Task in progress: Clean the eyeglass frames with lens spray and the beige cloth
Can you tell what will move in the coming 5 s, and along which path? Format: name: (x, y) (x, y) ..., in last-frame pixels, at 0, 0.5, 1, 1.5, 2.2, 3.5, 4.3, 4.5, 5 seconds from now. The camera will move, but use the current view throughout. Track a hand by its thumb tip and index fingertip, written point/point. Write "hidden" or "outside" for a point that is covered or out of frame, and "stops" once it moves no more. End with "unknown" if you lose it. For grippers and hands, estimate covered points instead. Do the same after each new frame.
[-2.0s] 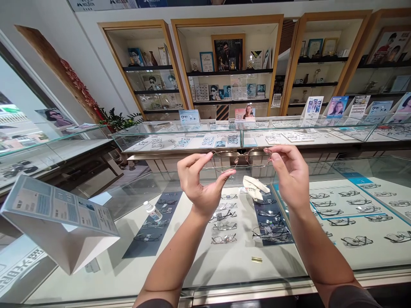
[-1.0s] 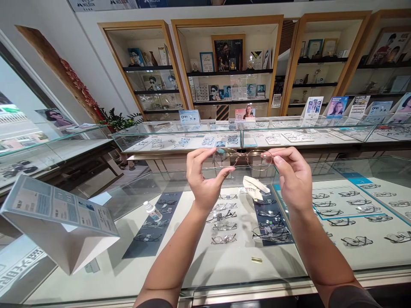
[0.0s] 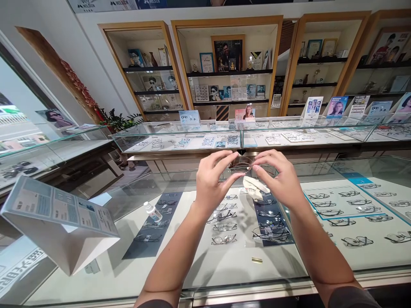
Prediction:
thin metal-rimmed eyeglasses: (244, 162) (245, 164) (246, 165) (247, 168) (241, 221) hidden hidden hidden hidden
left hand: (244, 173)/(238, 155) (245, 176)/(240, 153) (245, 177)/(238, 152) (245, 179)/(237, 153) (233, 248)/(235, 247) (269, 209)/(269, 210) (239, 216)/(237, 213) (220, 220)/(218, 218) (217, 219)/(218, 222)
right hand: (254, 167)/(252, 169) (253, 168)/(253, 172) (252, 169)/(251, 174) (252, 171)/(252, 175) (245, 224)/(245, 224) (322, 235)/(314, 235) (318, 232)/(313, 238) (318, 231)/(314, 237) (317, 231)/(313, 241)

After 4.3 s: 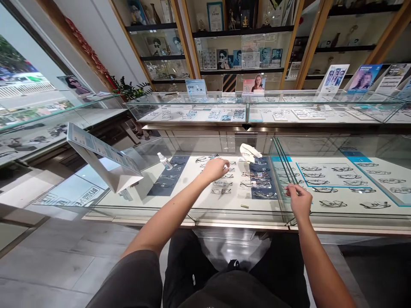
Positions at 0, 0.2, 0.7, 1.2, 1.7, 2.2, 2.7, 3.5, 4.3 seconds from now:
black browline eyeglasses: (222, 169) (217, 172) (215, 162) (214, 108) (218, 109) (219, 110) (217, 111) (217, 107) (209, 110)
left hand: (228, 170)/(228, 169) (213, 173)/(213, 172) (208, 165)/(210, 169) (217, 113)/(219, 118) (222, 118)/(221, 122) (221, 116)/(219, 121) (220, 118)/(218, 122) (222, 118)/(221, 124) (210, 108)/(208, 114)
right hand: (290, 185)/(286, 190) (290, 185)/(286, 190) (285, 180)/(281, 187) (231, 121)/(230, 129) (226, 126)/(225, 128) (236, 123)/(235, 126) (252, 110)/(256, 96) (230, 125)/(221, 110) (241, 121)/(240, 120)

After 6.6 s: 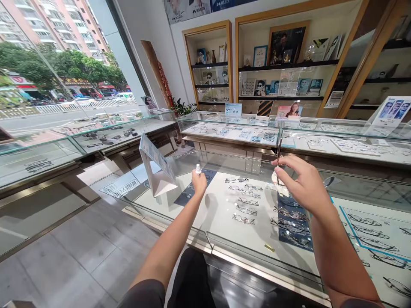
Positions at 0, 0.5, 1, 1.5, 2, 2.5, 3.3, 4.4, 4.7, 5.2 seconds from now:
black browline eyeglasses: (279, 159) (288, 151) (273, 154) (264, 159) (277, 149) (288, 145) (297, 143) (309, 142) (304, 144) (284, 151)
small white lens spray bottle: (198, 173) (264, 146) (250, 146) (251, 148) (259, 153) (252, 139) (242, 160) (246, 156) stops
beige cleaning cloth: (279, 182) (279, 182) (279, 182) (279, 182) (279, 182) (279, 182) (279, 182) (286, 171) (272, 159) (269, 153)
left hand: (203, 174)/(202, 171) (262, 137)/(267, 155) (243, 131)/(251, 157) (258, 142)/(254, 160) (271, 151)/(258, 165) (256, 142)/(255, 147) (245, 169)/(242, 162) (283, 161)/(282, 166) (274, 145)/(268, 153) (264, 142)/(260, 149)
right hand: (277, 168)/(272, 168) (287, 160)/(280, 159) (273, 159)/(268, 161) (263, 161)/(258, 164) (276, 150)/(270, 151) (288, 147)/(281, 149) (296, 145)/(288, 145) (308, 143)/(299, 143) (300, 146)/(292, 147) (280, 152)/(273, 159)

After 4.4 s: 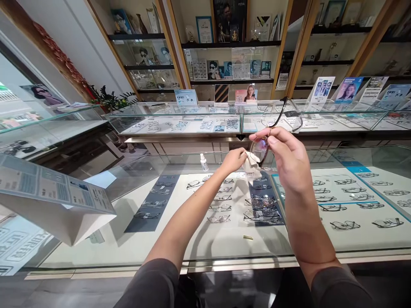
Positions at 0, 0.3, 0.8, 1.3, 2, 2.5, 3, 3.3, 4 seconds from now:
black browline eyeglasses: (268, 135) (264, 139) (243, 150) (234, 154) (234, 154) (234, 154) (233, 157) stops
beige cleaning cloth: (251, 166) (224, 165) hidden (172, 165) hidden hidden hidden hidden hidden
left hand: (247, 153)/(247, 158) (232, 141)/(228, 151) (219, 140)/(216, 149) (216, 138)/(213, 145) (219, 142)/(214, 147) (217, 139)/(210, 146) (214, 139)/(223, 150) (225, 143)/(212, 143) (228, 144)/(232, 149)
right hand: (267, 137)/(258, 139) (260, 142)/(250, 145) (239, 152)/(232, 162) (231, 158)/(226, 169) (230, 159)/(227, 169) (231, 157)/(226, 167) (228, 158)/(225, 168) (227, 158)/(221, 168) (225, 160)/(221, 170)

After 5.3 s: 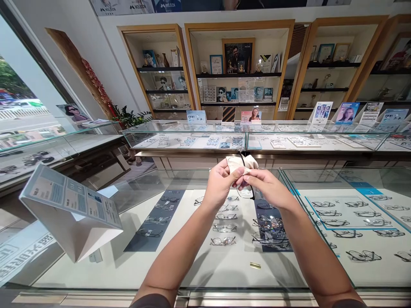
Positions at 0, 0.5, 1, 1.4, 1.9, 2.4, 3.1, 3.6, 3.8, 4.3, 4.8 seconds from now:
black browline eyeglasses: (247, 174) (245, 179) (246, 175) (245, 180) (243, 180) (249, 175) (247, 175) (247, 171) (247, 170) (259, 158) (252, 158)
beige cleaning cloth: (240, 167) (238, 170) (240, 167) (241, 172) (238, 172) (240, 169) (239, 167) (240, 166) (240, 165) (243, 175) (247, 181)
left hand: (246, 169)/(241, 170) (241, 163)/(238, 169) (247, 172)/(240, 168) (240, 163)/(237, 175) (241, 166)/(236, 174) (246, 177)/(239, 171) (245, 172)/(243, 166) (233, 158)/(239, 169) (230, 154)/(239, 165) (233, 157)/(242, 160) (249, 168)/(253, 177)
right hand: (242, 177)/(236, 186) (240, 183)/(234, 193) (245, 177)/(239, 187) (240, 186)/(235, 194) (240, 186)/(235, 197) (247, 182)/(242, 193) (247, 179)/(242, 189) (244, 178)/(239, 186) (246, 175)/(241, 184) (259, 159)/(252, 162) (252, 164)/(243, 165)

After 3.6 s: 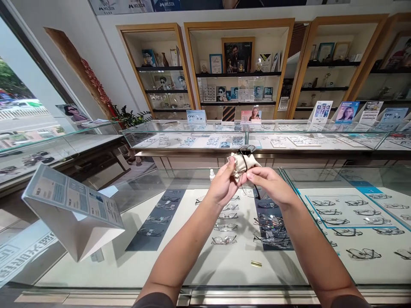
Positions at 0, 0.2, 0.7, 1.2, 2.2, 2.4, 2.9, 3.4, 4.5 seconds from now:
black browline eyeglasses: (249, 169) (249, 169) (261, 156) (253, 157) (256, 158) (254, 156) (256, 160) (280, 150) (247, 167)
beige cleaning cloth: (242, 164) (242, 163) (244, 173) (249, 180) (250, 182) (250, 180) (252, 183) (243, 175) (223, 168)
left hand: (235, 156)/(241, 168) (232, 153)/(240, 164) (235, 155)/(243, 159) (251, 166)/(254, 176) (253, 176)/(256, 177) (258, 181)/(256, 173) (250, 166)/(257, 169) (230, 159)/(234, 157) (249, 178)/(242, 153)
right hand: (245, 176)/(241, 185) (248, 174)/(243, 183) (261, 158)/(254, 161) (253, 162)/(244, 163) (257, 163)/(249, 163) (255, 162)/(248, 162) (256, 164)/(249, 162) (286, 150)/(279, 151) (263, 171)/(262, 185)

